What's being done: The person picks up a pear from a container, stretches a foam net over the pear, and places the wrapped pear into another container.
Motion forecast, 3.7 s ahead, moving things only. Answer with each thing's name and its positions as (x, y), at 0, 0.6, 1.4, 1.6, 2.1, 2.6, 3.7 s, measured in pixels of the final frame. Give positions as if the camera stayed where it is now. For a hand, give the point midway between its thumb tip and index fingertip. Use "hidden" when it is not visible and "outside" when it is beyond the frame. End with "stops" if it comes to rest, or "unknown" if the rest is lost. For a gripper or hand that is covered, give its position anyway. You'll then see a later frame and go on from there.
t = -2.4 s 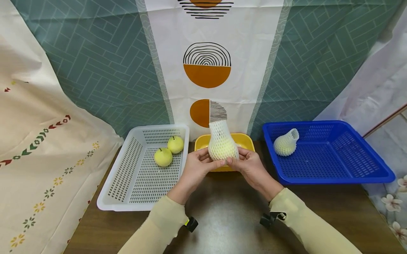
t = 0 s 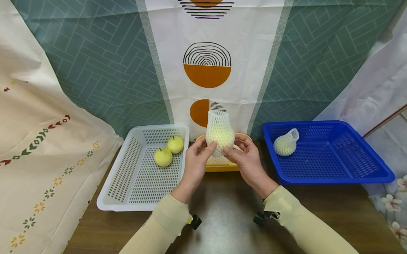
pear wrapped in white foam net: (219, 135) (218, 138) (219, 137) (220, 137) (222, 139) (232, 140) (286, 118)
left hand: (212, 138) (210, 139) (208, 140) (209, 139) (211, 142) (220, 143) (271, 155)
right hand: (227, 142) (224, 139) (229, 136) (226, 138) (222, 142) (231, 143) (283, 121)

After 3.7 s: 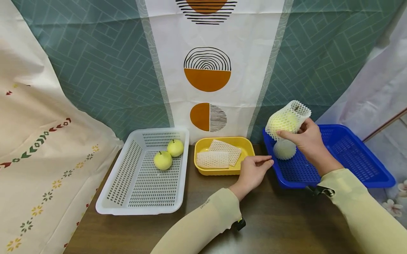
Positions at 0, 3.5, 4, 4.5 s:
pear wrapped in white foam net: (286, 121) hidden hidden (304, 148)
left hand: (270, 159) (276, 167) (277, 167) (268, 160)

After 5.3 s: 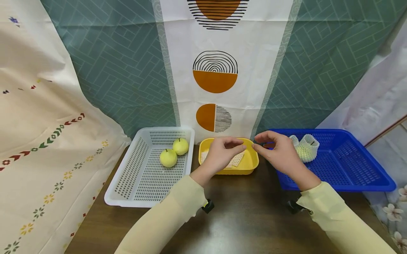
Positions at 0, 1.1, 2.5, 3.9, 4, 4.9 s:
left hand: (243, 145) (212, 166) (121, 160) (121, 164) stops
right hand: (253, 142) (221, 167) (179, 149) (172, 154) (171, 157) (163, 164)

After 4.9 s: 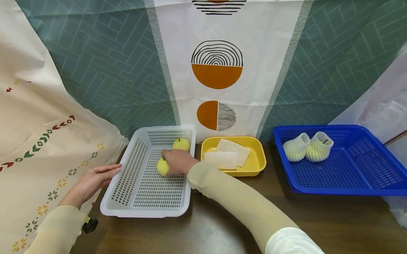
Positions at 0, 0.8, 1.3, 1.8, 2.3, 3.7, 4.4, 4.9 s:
yellow-green pear: (165, 167) (163, 169) (173, 160) (197, 153) (217, 155) (228, 168) (234, 180) (239, 192)
left hand: (117, 169) (118, 169) (117, 169) (118, 166) (144, 148) (223, 168) (232, 181) (237, 193)
right hand: (162, 167) (162, 173) (169, 161) (192, 153) (212, 155) (224, 169) (230, 182) (235, 194)

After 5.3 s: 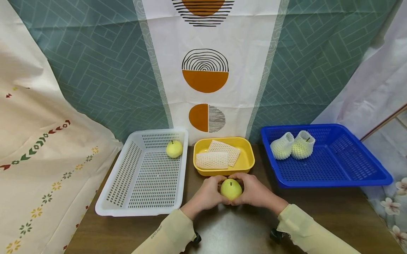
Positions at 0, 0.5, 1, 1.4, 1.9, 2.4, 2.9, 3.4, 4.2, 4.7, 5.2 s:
white foam net sleeve: (212, 161) (212, 161) (212, 161) (212, 161) (212, 161) (212, 161) (212, 161) (213, 160) (213, 162) (214, 159) (216, 152)
left hand: (229, 192) (230, 192) (230, 191) (228, 190) (223, 172) (209, 166) stops
right hand: (227, 193) (229, 192) (230, 191) (230, 190) (234, 173) (229, 159) (223, 157) (219, 159) (218, 160) (220, 158) (223, 152)

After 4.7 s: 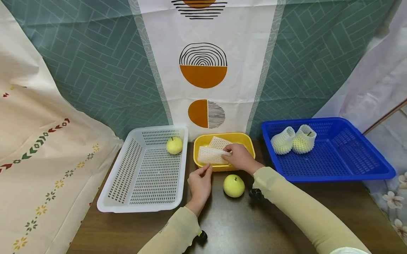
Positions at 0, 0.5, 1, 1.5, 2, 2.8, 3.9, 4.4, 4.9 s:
white foam net sleeve: (214, 156) (215, 148) (214, 146) (210, 147) (213, 152) (234, 174) (230, 174) (230, 170) (233, 176)
left hand: (209, 165) (208, 165) (209, 164) (208, 154) (213, 154) (223, 163) (219, 159) (217, 163) (223, 171)
right hand: (220, 155) (223, 149) (226, 148) (222, 151) (219, 154) (224, 155) (228, 158) (232, 163) (237, 171)

